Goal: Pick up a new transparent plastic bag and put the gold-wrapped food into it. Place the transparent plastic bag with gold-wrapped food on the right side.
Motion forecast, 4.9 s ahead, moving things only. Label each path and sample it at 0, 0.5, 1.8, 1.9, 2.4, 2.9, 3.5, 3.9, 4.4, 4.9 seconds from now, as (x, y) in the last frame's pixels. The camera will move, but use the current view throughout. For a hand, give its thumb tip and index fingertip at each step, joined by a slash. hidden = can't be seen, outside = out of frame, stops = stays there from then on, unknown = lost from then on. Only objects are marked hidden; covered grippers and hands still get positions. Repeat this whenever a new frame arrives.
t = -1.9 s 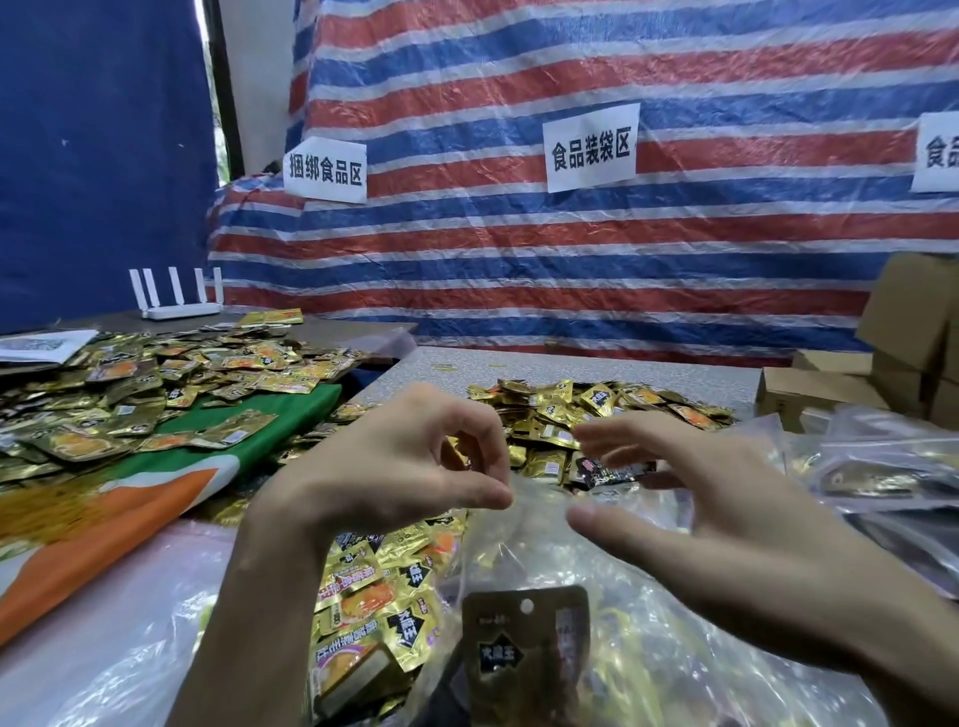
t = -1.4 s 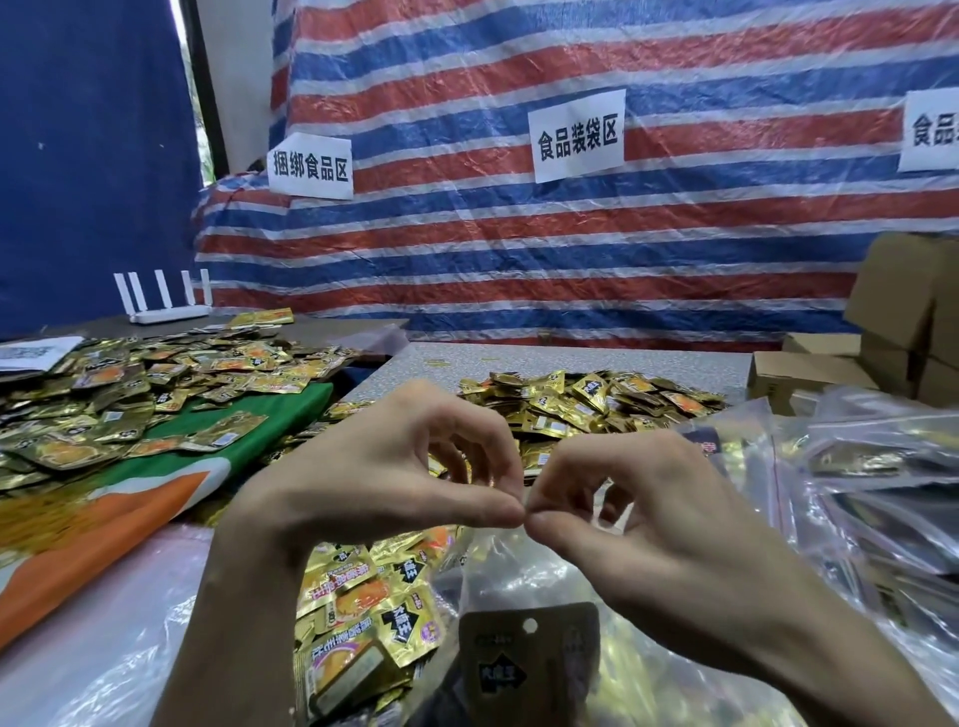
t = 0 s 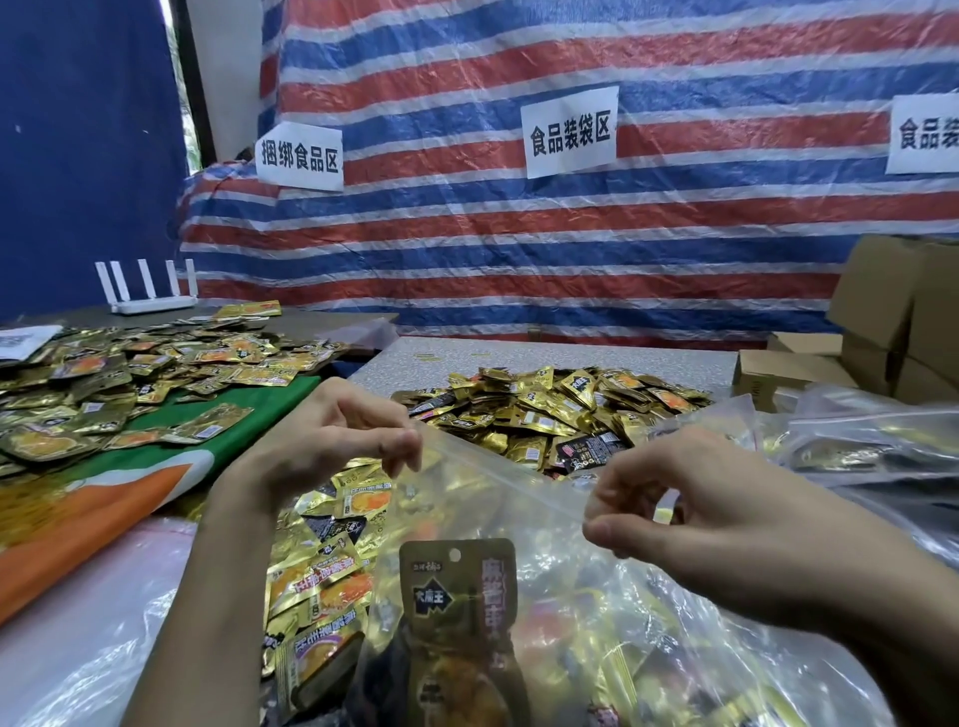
clear zip bag of gold snacks: (468, 592) (465, 579) (543, 676) stops
clear zip bag with red seal: (82, 630) (82, 630) (82, 630) (82, 630) outside (15, 700) (550, 465) (613, 557) (580, 526) (544, 518)
left hand: (420, 439)/(419, 465) (415, 428)/(413, 455) (566, 488)/(571, 462) (478, 514)/(487, 489) (113, 675)/(96, 698) (25, 528)/(24, 552) (532, 492)/(553, 486) (584, 494)/(563, 519) (583, 448)/(596, 484) (529, 435)/(534, 460)
right hand: (574, 520)/(597, 542) (569, 528)/(615, 545) (601, 437)/(604, 427) (582, 452)/(581, 441) (543, 504)/(531, 481) (547, 501)/(539, 486) (664, 302)/(590, 386) (620, 458)/(622, 457) (618, 385)/(623, 489) (618, 475)/(641, 501)

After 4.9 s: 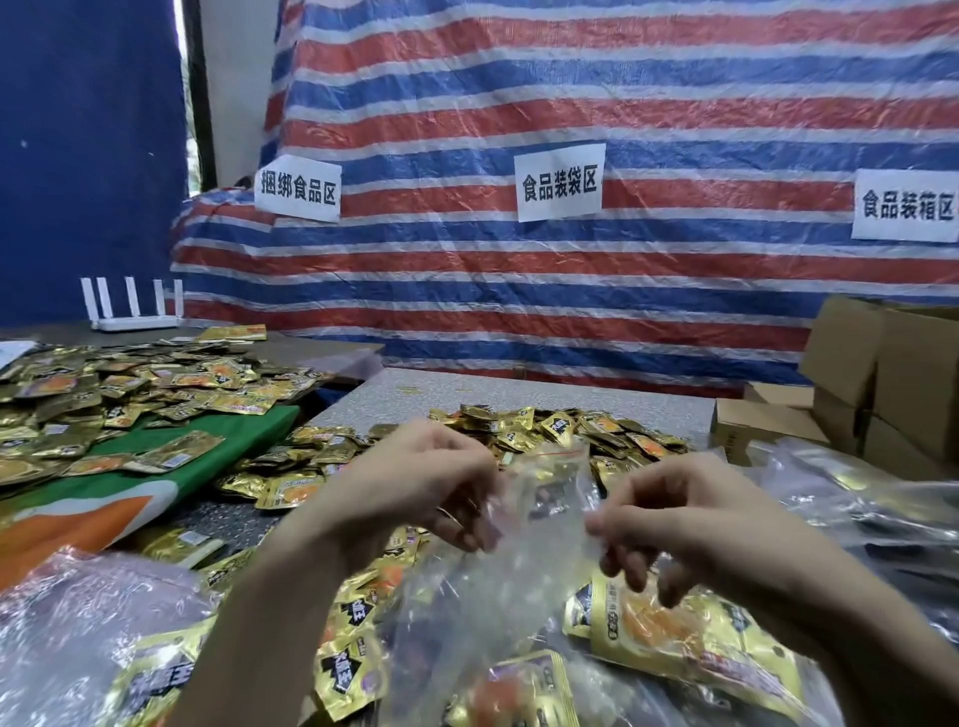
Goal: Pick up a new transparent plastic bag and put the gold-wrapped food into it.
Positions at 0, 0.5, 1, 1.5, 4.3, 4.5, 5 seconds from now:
clear zip bag with red seal: (494, 585) (457, 582) (588, 530) (593, 473) (745, 559) (753, 550) (627, 563)
bundle of gold snack packets: hidden hidden hidden hidden (609, 573) (604, 553) (559, 615)
rubber-banded bundle of gold snack packets: hidden hidden hidden hidden (487, 480) (468, 416) (482, 410)
left hand: (496, 486)/(498, 514) (470, 469)/(478, 488) (483, 454)/(484, 468) (504, 479)/(539, 433) (488, 499)/(471, 481) (487, 401)/(493, 435) (533, 446)/(513, 459)
right hand: (581, 534)/(601, 563) (561, 606)/(536, 576) (623, 508)/(606, 538) (572, 500)/(589, 520) (673, 509)/(644, 496) (693, 506)/(647, 486) (602, 509)/(612, 513)

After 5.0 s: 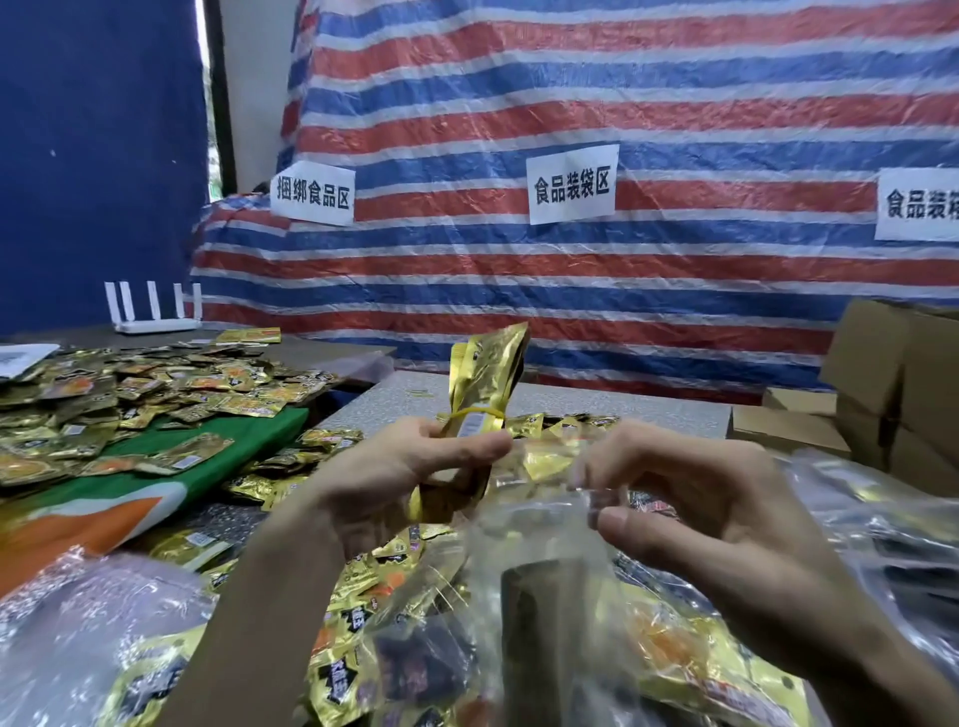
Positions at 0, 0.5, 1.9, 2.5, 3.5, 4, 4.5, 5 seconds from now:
clear zip bag with red seal: (547, 615) (542, 620) (517, 656) (520, 650) (532, 683) (521, 688) (530, 706) (528, 697)
bundle of gold snack packets: (542, 637) (511, 634) outside outside outside outside outside outside
rubber-banded bundle of gold snack packets: (474, 417) (485, 379) (490, 700) (484, 724) outside outside outside outside
left hand: (524, 455)/(506, 468) (484, 359)/(517, 403) (464, 531)/(459, 535) (414, 494)/(424, 506) (413, 582)/(412, 590) (490, 551)/(478, 569) (515, 571)/(503, 564) (519, 584)/(497, 604)
right hand: (592, 524)/(601, 529) (567, 515)/(568, 525) (593, 607)/(612, 599) (640, 560)/(611, 545) (651, 604)/(623, 575) (477, 598)/(471, 524) (495, 578)/(513, 582) (485, 587)/(515, 598)

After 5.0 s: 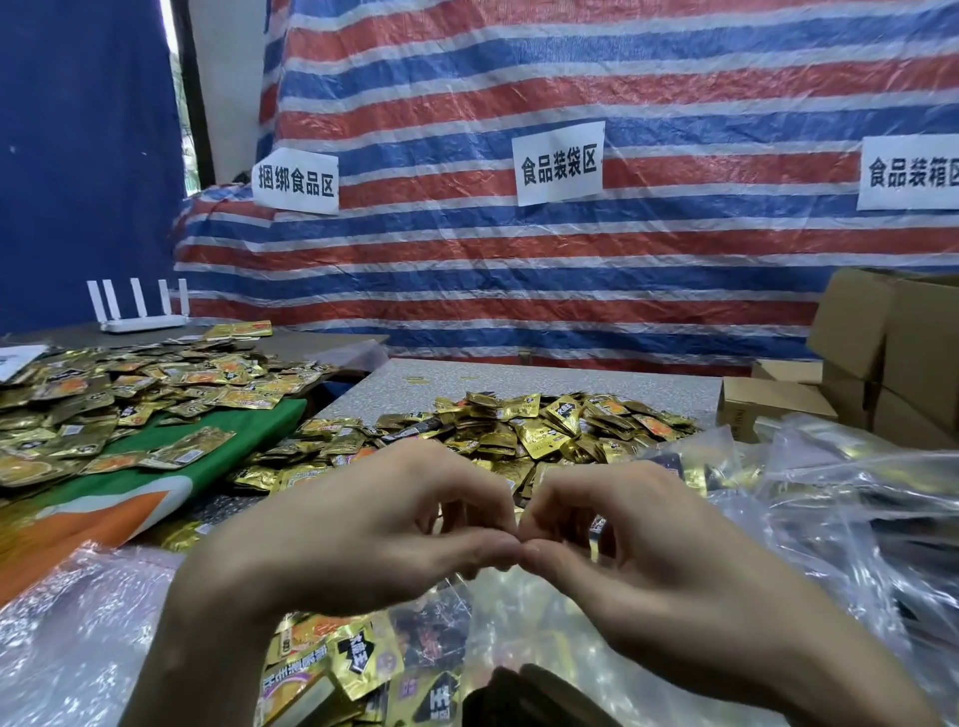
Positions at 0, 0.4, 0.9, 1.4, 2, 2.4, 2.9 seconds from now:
clear zip bag with red seal: (547, 645) (546, 648) (553, 647) (564, 645) (561, 646) (559, 647) (527, 479)
bundle of gold snack packets: (517, 708) (501, 709) (489, 709) (493, 712) (490, 707) (490, 706) (479, 521)
rubber-banded bundle of gold snack packets: (554, 701) (542, 704) (531, 706) (531, 706) (529, 702) (526, 703) (506, 512)
left hand: (533, 544)/(512, 565) (489, 522)/(483, 545) (459, 510)/(462, 532) (450, 504)/(453, 522) (443, 505)/(447, 523) (445, 504)/(445, 520) (519, 386)/(534, 400)
right hand: (502, 548)/(530, 558) (535, 561)/(548, 570) (604, 563)/(623, 581) (664, 568)/(685, 590) (706, 568)/(698, 585) (713, 574)/(715, 598) (625, 571)/(658, 591)

